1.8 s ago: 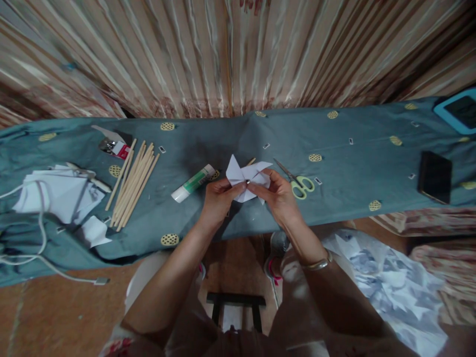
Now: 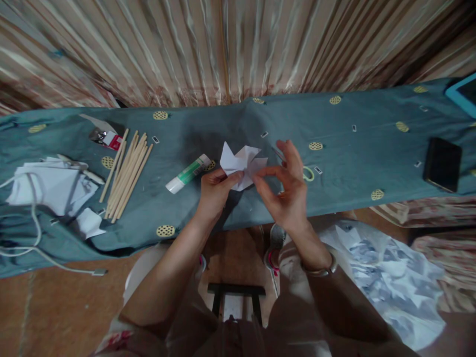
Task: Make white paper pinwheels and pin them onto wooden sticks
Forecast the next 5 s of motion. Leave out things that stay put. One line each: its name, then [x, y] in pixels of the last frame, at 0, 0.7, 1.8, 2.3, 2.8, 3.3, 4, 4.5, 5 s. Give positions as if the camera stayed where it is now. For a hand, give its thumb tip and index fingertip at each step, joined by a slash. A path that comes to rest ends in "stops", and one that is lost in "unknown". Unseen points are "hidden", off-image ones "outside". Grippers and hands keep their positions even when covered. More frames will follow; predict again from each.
white paper pinwheel: [242, 167] [246, 165] [249, 173] [247, 176] stops
left hand: [245, 173]/[243, 169] [247, 172]/[247, 169] [249, 180]/[246, 186] [252, 179]/[248, 177] [253, 179]/[249, 175] [250, 179]/[247, 175] [244, 175]/[244, 170] stops

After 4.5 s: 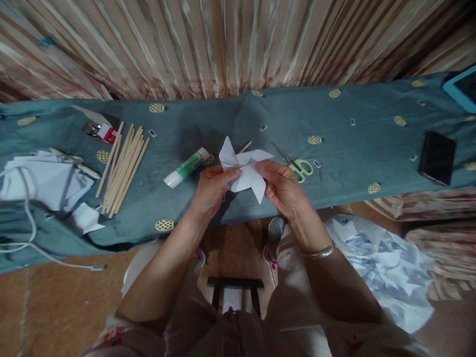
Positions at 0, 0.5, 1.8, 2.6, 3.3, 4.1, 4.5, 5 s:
white paper pinwheel: [245, 170] [244, 169] [249, 184] [250, 186] [250, 185] [247, 177] [243, 171] [237, 171]
left hand: [244, 171]/[244, 168] [242, 169]/[241, 166] [251, 185]/[250, 182] [253, 187]/[249, 189] [254, 188]/[251, 190] [249, 179]/[248, 177] [244, 172]/[241, 171] [239, 173]/[237, 171]
right hand: [254, 166]/[254, 169] [269, 157]/[266, 163] [262, 186]/[261, 183] [257, 190]/[256, 193] [257, 188]/[256, 192] [267, 173]/[266, 169] [252, 172]/[250, 161] [242, 171]/[243, 162]

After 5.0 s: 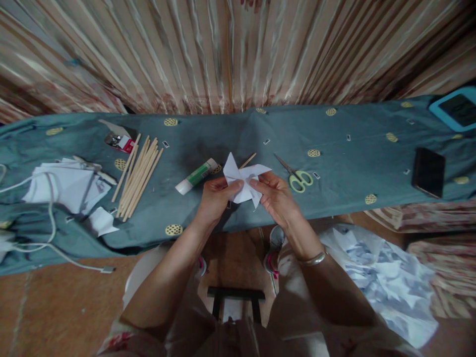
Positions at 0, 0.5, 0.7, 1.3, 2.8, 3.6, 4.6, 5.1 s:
white paper pinwheel: [245, 180] [245, 180] [244, 181] [237, 180] [217, 164] [226, 170] [246, 177] [248, 180]
left hand: [247, 182]/[244, 180] [249, 182]/[245, 182] [245, 183]/[243, 183] [238, 184]/[237, 181] [219, 167]/[216, 167] [228, 170]/[225, 170] [248, 179]/[247, 179] [257, 181]/[253, 181]
right hand: [250, 181]/[250, 172] [247, 183]/[252, 173] [245, 183]/[253, 169] [237, 181]/[245, 167] [266, 184]/[261, 185] [262, 189]/[258, 189] [260, 188]/[258, 190] [256, 185]/[255, 186]

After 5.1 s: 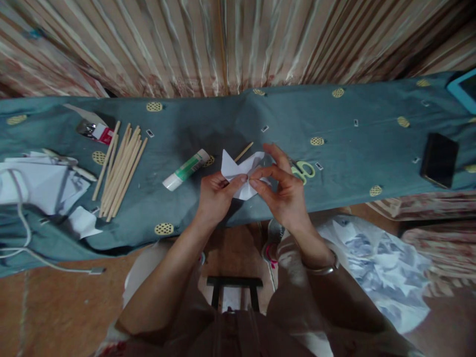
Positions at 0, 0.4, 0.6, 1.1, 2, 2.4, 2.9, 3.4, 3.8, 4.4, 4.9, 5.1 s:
white paper pinwheel: [242, 175] [241, 176] [241, 176] [242, 177] [241, 177] [242, 177] [247, 181] [247, 183] [247, 181] [248, 179] stops
left hand: [253, 176]/[248, 175] [251, 177]/[247, 176] [250, 177]/[247, 176] [249, 179]/[247, 177] [252, 180]/[248, 178] [253, 182]/[247, 178] [252, 182]/[245, 180] [251, 186]/[246, 184] [250, 183]/[246, 181] stops

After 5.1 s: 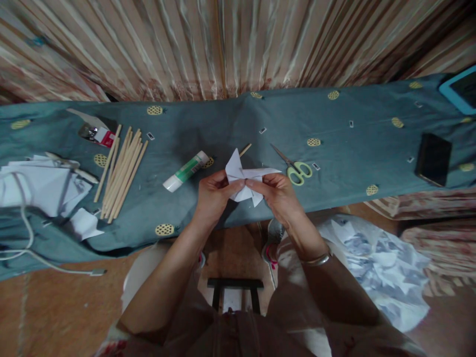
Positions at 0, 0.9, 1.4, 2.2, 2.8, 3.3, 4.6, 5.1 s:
white paper pinwheel: [245, 178] [260, 169] [263, 191] [275, 220] [274, 218] [270, 213] [254, 207] [255, 205]
wooden stick: [245, 151] [245, 151] [229, 169] [246, 212] [243, 228] [241, 230] [233, 255] [242, 257]
left hand: [250, 182]/[243, 176] [220, 165]/[224, 163] [230, 172]/[234, 169] [238, 226]/[241, 227] [239, 231]/[242, 235] [237, 233]/[242, 234] [242, 252]/[247, 242] [253, 249]/[253, 246]
right hand: [245, 181]/[251, 186] [262, 171]/[264, 171] [268, 194]/[267, 184] [280, 220]/[271, 220] [283, 219]/[274, 215] [276, 215]/[273, 212] [252, 209]/[262, 206] [254, 209]/[262, 205]

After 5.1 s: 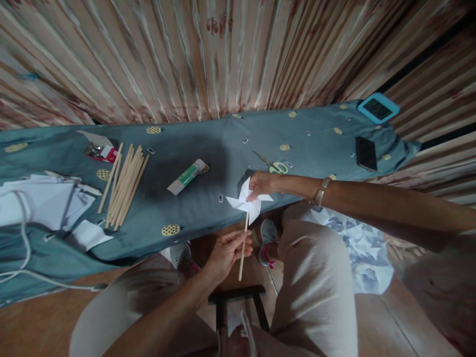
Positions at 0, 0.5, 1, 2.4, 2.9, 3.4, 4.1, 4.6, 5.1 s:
white paper pinwheel: [248, 199] [255, 188] [259, 211] [267, 210] [261, 203] [256, 209] [261, 212] [249, 201] hidden
wooden stick: [244, 242] [239, 235] [242, 224] [247, 228] [246, 230] [245, 229] [247, 230] [241, 235] [240, 238]
left hand: [252, 233]/[252, 233] [245, 227]/[246, 228] [245, 225]/[247, 225] [249, 229]/[249, 234] [250, 230]/[251, 229] [246, 231]/[247, 230] [249, 232]/[249, 232] [247, 228]/[245, 227] [247, 230]/[246, 228]
right hand: [249, 203]/[254, 198] [258, 193]/[258, 193] [266, 211]/[260, 208] [276, 213]/[270, 205] [266, 203]/[263, 202] [265, 212]/[260, 205] [268, 214]/[263, 208] [248, 198]/[255, 207] unknown

